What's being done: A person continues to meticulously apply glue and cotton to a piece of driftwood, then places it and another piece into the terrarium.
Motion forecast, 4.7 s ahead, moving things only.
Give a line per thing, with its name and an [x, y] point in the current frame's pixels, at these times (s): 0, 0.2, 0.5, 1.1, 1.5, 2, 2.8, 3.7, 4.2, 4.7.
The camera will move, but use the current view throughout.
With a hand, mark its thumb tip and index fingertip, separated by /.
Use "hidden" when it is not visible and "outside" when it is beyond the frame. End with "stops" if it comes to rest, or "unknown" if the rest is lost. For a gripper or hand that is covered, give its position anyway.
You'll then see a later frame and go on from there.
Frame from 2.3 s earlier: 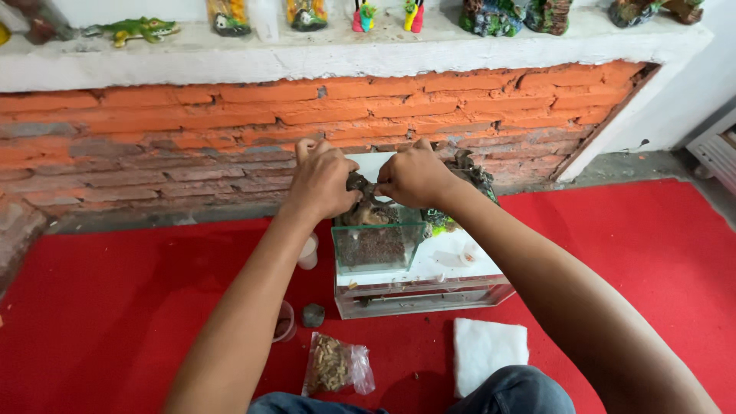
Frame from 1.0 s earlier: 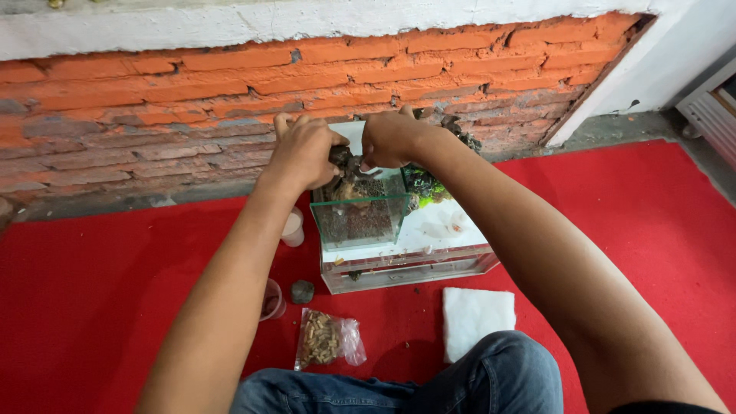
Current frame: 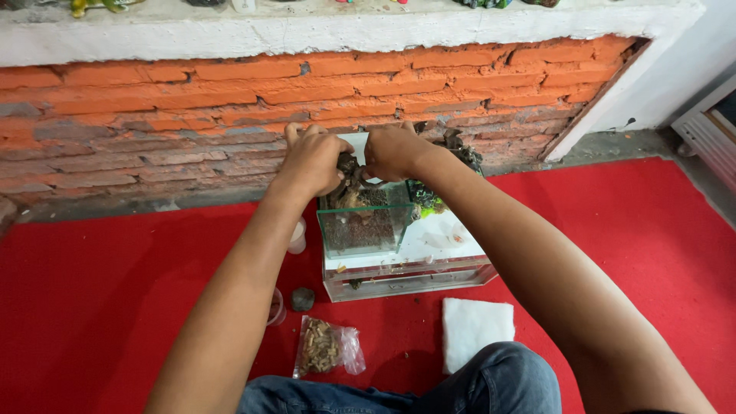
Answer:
left hand: [340, 175]/[346, 153] [341, 177]/[348, 153] [338, 176]/[347, 156] [346, 177]/[347, 158] [349, 176]/[347, 157] [346, 170]/[343, 163] [351, 166]/[349, 164] [345, 158]/[348, 156] stops

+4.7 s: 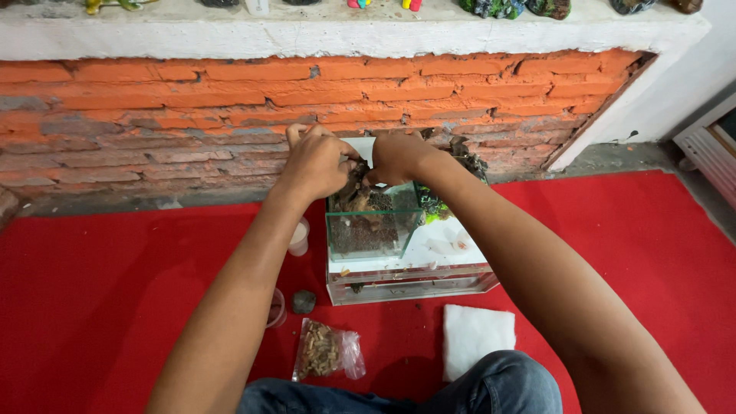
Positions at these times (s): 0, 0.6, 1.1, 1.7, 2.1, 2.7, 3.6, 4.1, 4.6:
branched brown driftwood: [358, 189] [358, 188] [359, 185] [364, 192] [367, 183] [370, 162] [408, 127] [410, 131] [517, 119]
left hand: [350, 165]/[354, 161] [348, 166]/[351, 165] [344, 161]/[346, 157] [356, 154]/[349, 160] [365, 165]/[361, 168] [360, 141]/[348, 124] [382, 172]/[382, 145] [378, 160]/[385, 136] [357, 207]/[359, 196]
right hand: [363, 179]/[386, 182] [366, 175]/[382, 171] [375, 157]/[391, 164] [366, 175]/[377, 172] [364, 177]/[379, 173] [386, 180]/[377, 130] [378, 144]/[411, 129] [391, 128]/[410, 122] [517, 102]/[525, 103]

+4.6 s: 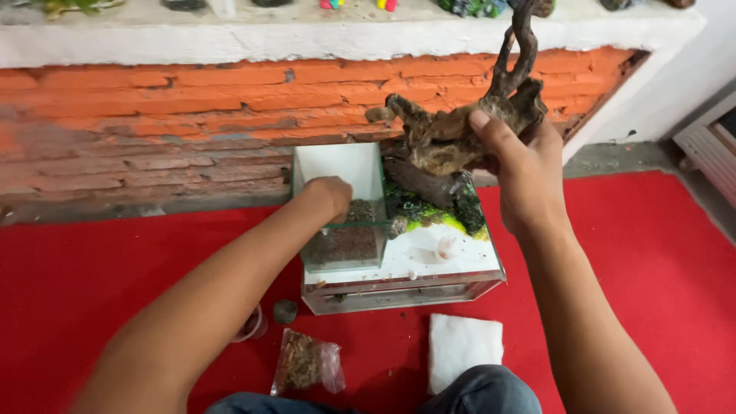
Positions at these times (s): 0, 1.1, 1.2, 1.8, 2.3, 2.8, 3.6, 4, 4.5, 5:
branched brown driftwood: [471, 129] [499, 139] [495, 136] [395, 128] [355, 162] [350, 183] [339, 201] stops
left hand: [331, 216]/[335, 204] [354, 220]/[360, 226] [357, 220]/[361, 227] [271, 162]/[295, 175] [320, 186]/[316, 176] [318, 205]/[312, 192] [296, 156]/[301, 149] [302, 166]/[305, 162] [290, 170]/[297, 165] [297, 174]/[301, 166]
right hand: [467, 111]/[482, 111] [505, 132]/[518, 132] [498, 132]/[513, 131] [374, 139]/[403, 126] [329, 181]/[358, 150] [340, 187]/[360, 159] [345, 217]/[355, 180] [349, 213]/[361, 186] [346, 209]/[348, 178] [348, 205]/[354, 184]

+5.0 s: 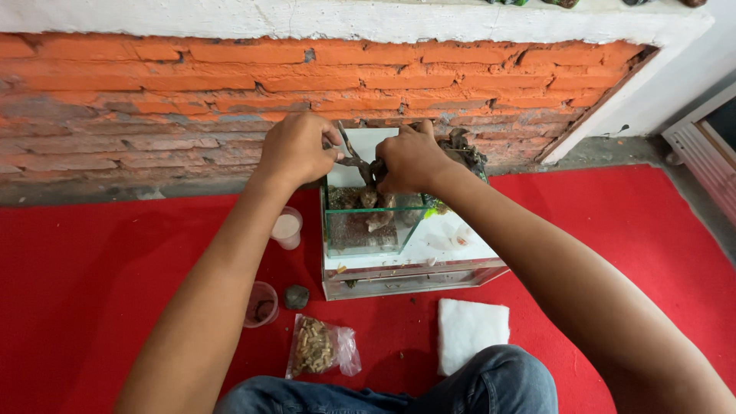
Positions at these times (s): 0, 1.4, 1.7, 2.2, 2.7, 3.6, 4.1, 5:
branched brown driftwood: [375, 185] [378, 186] [378, 186] [379, 187] [379, 183] [366, 186] [368, 189] [376, 166]
left hand: [337, 154]/[341, 147] [330, 142]/[337, 138] [331, 142]/[335, 139] [330, 141]/[336, 137] [299, 300]/[296, 284] [339, 157]/[325, 134] [335, 157]/[328, 137] [321, 141]/[313, 118]
right hand: [380, 188]/[385, 167] [378, 174]/[381, 160] [377, 172]/[380, 154] [380, 175]/[382, 156] [370, 170]/[374, 148] [377, 183]/[372, 160] [368, 185]/[373, 163] [369, 157]/[384, 143]

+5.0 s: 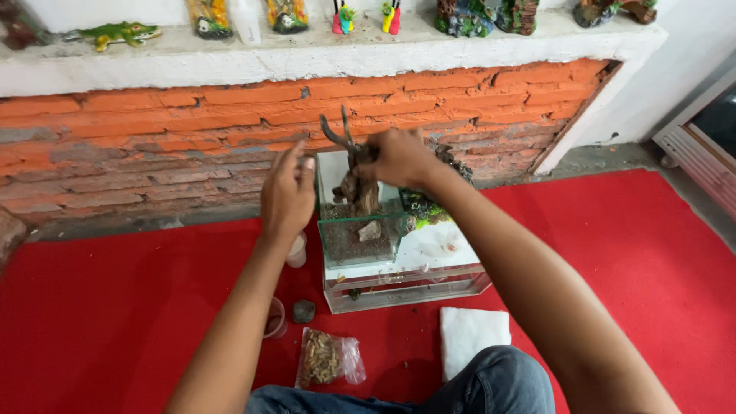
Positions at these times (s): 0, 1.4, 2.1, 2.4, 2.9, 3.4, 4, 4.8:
branched brown driftwood: [361, 182] [309, 316] [328, 320] [335, 316] [343, 316] [340, 317] [333, 324] [330, 316]
small white glue bottle: [449, 243] [449, 243] [449, 243] [416, 286] [390, 303] [386, 304] [452, 225] [442, 236]
left hand: [309, 162]/[303, 144] [271, 304]/[303, 284] [289, 309]/[324, 293] [301, 303]/[322, 288] [308, 299]/[328, 286] [308, 299]/[328, 286] [298, 311]/[330, 300] [295, 304]/[324, 291]
right hand: [353, 174]/[367, 162] [493, 232]/[494, 241] [451, 246]/[465, 245] [417, 297]/[414, 276] [402, 302]/[387, 287] [399, 301]/[383, 289] [447, 230]/[458, 223] [438, 247]/[451, 230]

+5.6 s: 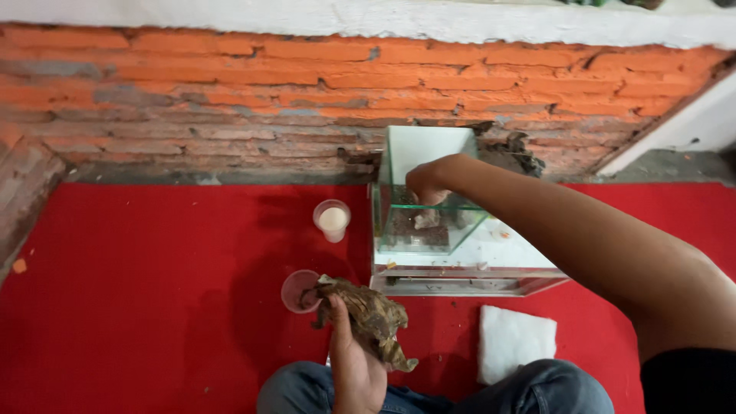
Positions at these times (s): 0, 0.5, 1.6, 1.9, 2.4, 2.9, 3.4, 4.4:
branched brown driftwood: [366, 316] [357, 310] [391, 300] [392, 293] [393, 278] [417, 267] [401, 273] [392, 285]
small pale stone: [427, 219] [423, 222] [446, 311] [443, 315] [437, 306] [441, 300] [439, 311] [422, 330]
left hand: [330, 302]/[349, 284] [325, 299]/[340, 282] [390, 287]/[388, 276] [397, 289]/[394, 277] [401, 293]/[381, 268] [430, 287]/[395, 240] [452, 346]/[390, 257] [433, 343]/[392, 273]
right hand: [425, 204]/[426, 203] [428, 234]/[424, 207] [440, 332]/[462, 310] [437, 337]/[463, 325] [440, 327]/[443, 293] [437, 317]/[448, 292] [438, 329]/[450, 298] [419, 349]/[432, 320]

